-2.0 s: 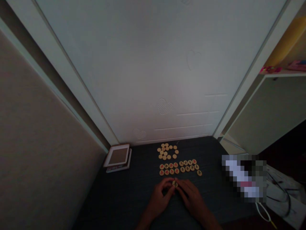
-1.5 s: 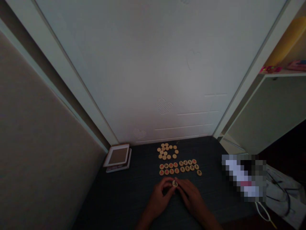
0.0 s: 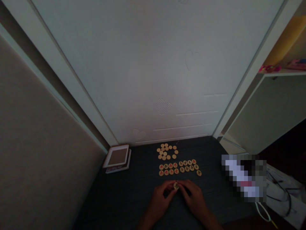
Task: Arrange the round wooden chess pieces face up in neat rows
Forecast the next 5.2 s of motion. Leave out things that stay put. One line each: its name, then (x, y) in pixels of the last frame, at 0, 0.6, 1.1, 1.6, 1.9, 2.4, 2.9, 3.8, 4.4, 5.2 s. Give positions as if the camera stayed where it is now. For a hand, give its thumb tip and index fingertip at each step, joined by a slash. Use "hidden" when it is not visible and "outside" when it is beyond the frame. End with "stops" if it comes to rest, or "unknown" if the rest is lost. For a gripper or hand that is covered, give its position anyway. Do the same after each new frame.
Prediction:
round wooden chess piece with dark character: (176, 186) (174, 187) (175, 188) (179, 182) (190, 177) (191, 177) (191, 177) (194, 174) stops
right hand: (180, 188)/(176, 185) (179, 193)/(173, 185) (177, 193)/(174, 186) (182, 189)/(179, 184) (192, 184)/(189, 178) (194, 182)/(191, 178) (194, 182)/(192, 177) (197, 178)/(196, 174) (196, 179)/(194, 176) (198, 178)/(196, 177)

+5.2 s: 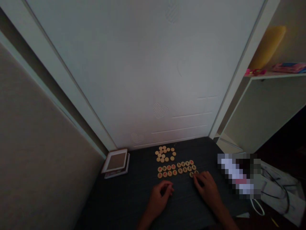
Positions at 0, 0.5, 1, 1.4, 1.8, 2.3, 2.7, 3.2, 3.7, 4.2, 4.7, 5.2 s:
round wooden chess piece with red character: (158, 159) (159, 159) (159, 159) (156, 162) (152, 168) (171, 187) (172, 188) (172, 188) (172, 188) (173, 188) (172, 186) (173, 188)
left hand: (173, 186)/(174, 187) (159, 162)/(160, 161) (159, 163)/(160, 161) (155, 165)/(157, 163) (153, 172)/(156, 166) (174, 191)/(174, 185) (175, 192)/(175, 186) (175, 193)/(175, 188) (175, 189)/(176, 189) (174, 188)/(176, 187) (172, 186)/(174, 185) (174, 188)/(174, 188)
right hand: (195, 178)/(194, 177) (195, 178)/(193, 177) (196, 178)/(194, 178) (196, 178)/(194, 178) (194, 182)/(191, 180) (178, 194)/(171, 187) (176, 193)/(170, 187) (177, 194)/(171, 190) (174, 195)/(172, 189) (175, 193)/(172, 185) (176, 193)/(171, 184) (174, 195)/(171, 188)

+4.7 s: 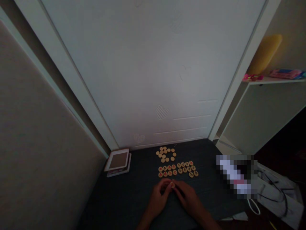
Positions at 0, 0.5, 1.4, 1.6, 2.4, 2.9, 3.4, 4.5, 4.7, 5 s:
round wooden chess piece with red character: (172, 185) (173, 187) (173, 190) (173, 189) (179, 181) (175, 185) (175, 188) (186, 180) (186, 179) (186, 176)
left hand: (173, 184)/(175, 183) (174, 187)/(174, 186) (173, 186)/(174, 190) (173, 186)/(175, 188) (173, 187)/(174, 184) (174, 189)/(175, 185) (177, 192)/(177, 188) (173, 189)/(176, 188) stops
right hand: (176, 191)/(172, 182) (174, 193)/(172, 187) (174, 195)/(172, 189) (174, 194)/(172, 187) (179, 184)/(177, 181) (176, 188)/(174, 187) (174, 190)/(173, 186) (189, 187)/(185, 181) (188, 190)/(184, 181) (188, 188)/(184, 178)

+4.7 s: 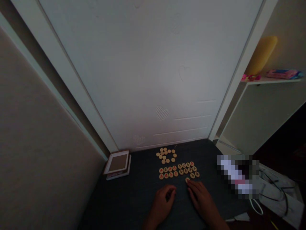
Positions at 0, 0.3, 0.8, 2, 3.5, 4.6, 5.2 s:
round wooden chess piece with red character: (164, 162) (164, 162) (164, 162) (151, 171) (176, 187) stops
left hand: (175, 192)/(178, 191) (175, 192)/(178, 191) (175, 191)/(177, 190) (153, 176)/(155, 174) (178, 188)/(178, 189) (177, 188)/(177, 183) (177, 187)/(175, 185)
right hand: (190, 192)/(186, 183) (190, 190)/(186, 179) (191, 191)/(187, 183) (192, 193)/(188, 189) (178, 194)/(175, 188) (181, 192)/(175, 182) (179, 192)/(175, 184)

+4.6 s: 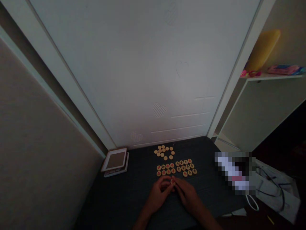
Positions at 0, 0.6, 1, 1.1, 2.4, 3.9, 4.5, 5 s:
round wooden chess piece with red character: (173, 181) (171, 182) (172, 184) (172, 183) (179, 179) (181, 174) stops
round wooden chess piece with red character: (158, 155) (158, 155) (158, 155) (158, 155) (158, 155) (159, 154) (153, 161) (152, 173)
left hand: (174, 185)/(173, 180) (174, 184)/(172, 182) (172, 181)/(171, 183) (172, 182)/(172, 182) (173, 183)/(173, 184) (159, 161)/(161, 157) (153, 166)/(155, 163) (153, 177)/(154, 173)
right hand: (177, 189)/(172, 179) (176, 189)/(171, 181) (175, 189)/(172, 182) (176, 188)/(172, 182) (181, 187)/(178, 180) (182, 186)/(181, 176) (184, 186)/(182, 177) (183, 188)/(179, 182)

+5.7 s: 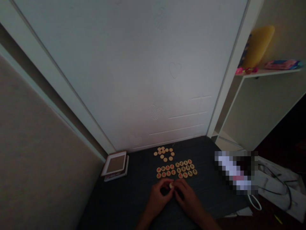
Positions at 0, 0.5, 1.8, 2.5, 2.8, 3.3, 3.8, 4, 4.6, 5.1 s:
round wooden chess piece with red character: (171, 185) hidden (171, 184) (170, 183) (170, 184) (174, 187) (174, 186) (174, 181) (174, 179) (174, 178)
right hand: (177, 192)/(171, 187) (175, 192)/(171, 189) (176, 190)/(171, 184) (180, 191)/(172, 185) (180, 189)/(174, 186) (181, 188)/(175, 188) (180, 192)/(173, 186) (180, 191)/(173, 182) (179, 188)/(174, 180) (179, 188)/(174, 179)

